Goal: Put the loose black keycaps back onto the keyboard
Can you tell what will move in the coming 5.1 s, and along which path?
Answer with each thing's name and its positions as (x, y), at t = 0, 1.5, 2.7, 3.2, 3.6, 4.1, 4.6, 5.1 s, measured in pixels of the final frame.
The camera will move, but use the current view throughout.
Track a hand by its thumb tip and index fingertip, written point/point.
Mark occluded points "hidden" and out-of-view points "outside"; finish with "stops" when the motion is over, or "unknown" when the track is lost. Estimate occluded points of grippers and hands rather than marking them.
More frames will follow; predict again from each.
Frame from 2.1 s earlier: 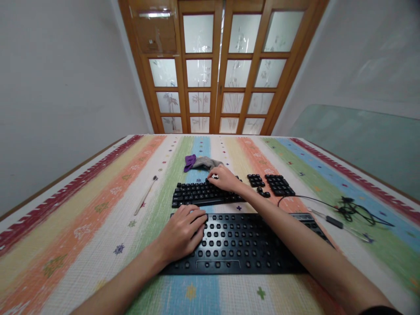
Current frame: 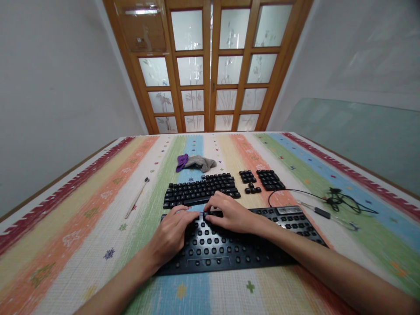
black keycap: (203, 177) (203, 177) hidden (202, 178) (200, 179) (213, 214) stops
left hand: (186, 220)/(200, 218) (199, 227)/(208, 220) (200, 229)/(205, 225) (199, 228)/(205, 225) (200, 228)/(206, 224) (199, 227)/(205, 224) (199, 222)/(207, 218) (207, 217)/(216, 212)
right hand: (208, 218)/(207, 216) (210, 215)/(207, 220) (203, 175)/(200, 176) (200, 177)/(201, 179) (199, 181)/(199, 180) (212, 218)/(212, 215) stops

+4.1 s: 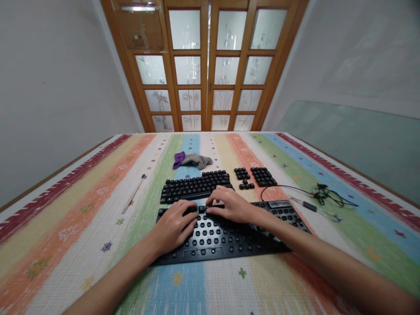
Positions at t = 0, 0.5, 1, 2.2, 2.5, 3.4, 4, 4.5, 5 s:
black keycap: (203, 174) (203, 174) (203, 174) (203, 174) (203, 174) (204, 173) (202, 172) (214, 208) (213, 208)
left hand: (195, 220)/(200, 217) (195, 215)/(203, 211) (203, 210)/(211, 206) (201, 216)/(212, 209) (200, 217)/(211, 210) (199, 221)/(209, 214) (199, 221)/(208, 217) (201, 219)/(208, 217) (202, 218)/(209, 216)
right hand: (207, 212)/(208, 209) (206, 212)/(208, 210) (206, 213)/(208, 209) (207, 213)/(208, 211) (207, 214)/(207, 212) (206, 172)/(204, 176) (203, 172)/(201, 172) (218, 207)/(218, 205) (216, 208)/(216, 207)

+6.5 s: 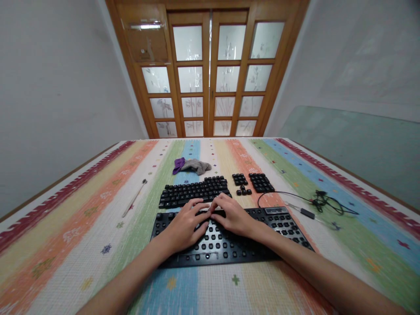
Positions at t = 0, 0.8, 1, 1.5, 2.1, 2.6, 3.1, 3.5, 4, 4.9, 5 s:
black keycap: (206, 179) (206, 178) (206, 178) (207, 178) (207, 175) (215, 210) (215, 212) stops
right hand: (214, 215)/(211, 214) (209, 183)/(203, 183) (210, 181)/(204, 182) (206, 176)/(205, 181) (207, 175)/(204, 175) (217, 209)/(217, 208) (217, 211)/(216, 211) stops

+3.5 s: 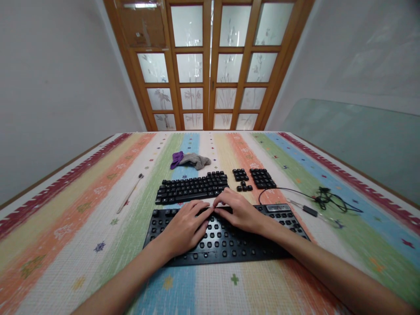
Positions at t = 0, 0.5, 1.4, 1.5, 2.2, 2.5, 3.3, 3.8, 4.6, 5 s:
black keycap: (209, 174) (209, 174) (209, 174) (209, 174) (209, 174) (209, 174) (209, 174) (209, 172) (221, 201) (222, 208)
right hand: (216, 209)/(214, 209) (216, 210)/(216, 211) (218, 211)/(216, 210) (217, 210)/(215, 210) (217, 211)/(215, 211) (217, 210)/(215, 211) (215, 182)/(210, 184) (210, 172)/(207, 175) (223, 200)/(222, 198) (225, 209)/(226, 208)

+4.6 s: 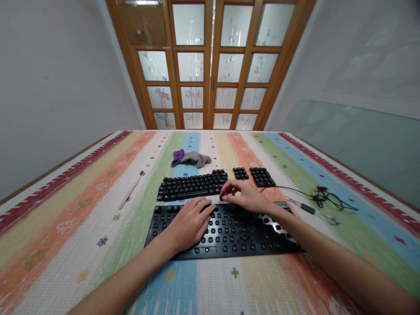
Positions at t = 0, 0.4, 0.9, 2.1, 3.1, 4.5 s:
black keycap: (222, 198) (224, 205) (227, 207) hidden hidden hidden
black keycap: (214, 171) (214, 171) (214, 171) (214, 171) (226, 187) (230, 205)
left hand: (209, 216)/(217, 208) (208, 215)/(216, 208) (215, 214)/(229, 207) (221, 219)/(227, 210) (221, 219)/(228, 209) (220, 219)/(232, 206)
right hand: (224, 197)/(222, 195) (226, 205)/(226, 205) (228, 207)/(227, 207) (217, 170)/(213, 172) (228, 188)/(225, 185) (233, 205)/(230, 204)

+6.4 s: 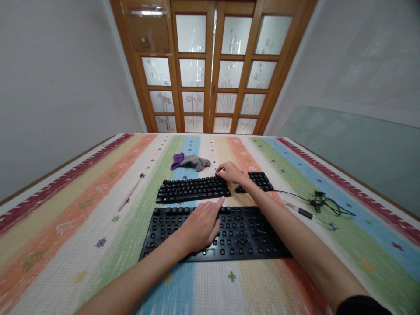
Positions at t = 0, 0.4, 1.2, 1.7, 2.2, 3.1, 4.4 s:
black keycap: (218, 172) (219, 170) (234, 204) (233, 208) stops
left hand: (219, 221)/(226, 200) (219, 221)/(227, 203) (219, 220)/(229, 209) (219, 221)/(230, 210) (220, 219)/(234, 208) (226, 220)/(239, 211) (225, 221)/(237, 213)
right hand: (218, 173)/(216, 176) (221, 170)/(217, 169) (235, 206)/(234, 204) (237, 209)/(234, 208) (238, 209)/(236, 207) (239, 209)/(234, 209) (238, 211)/(234, 211)

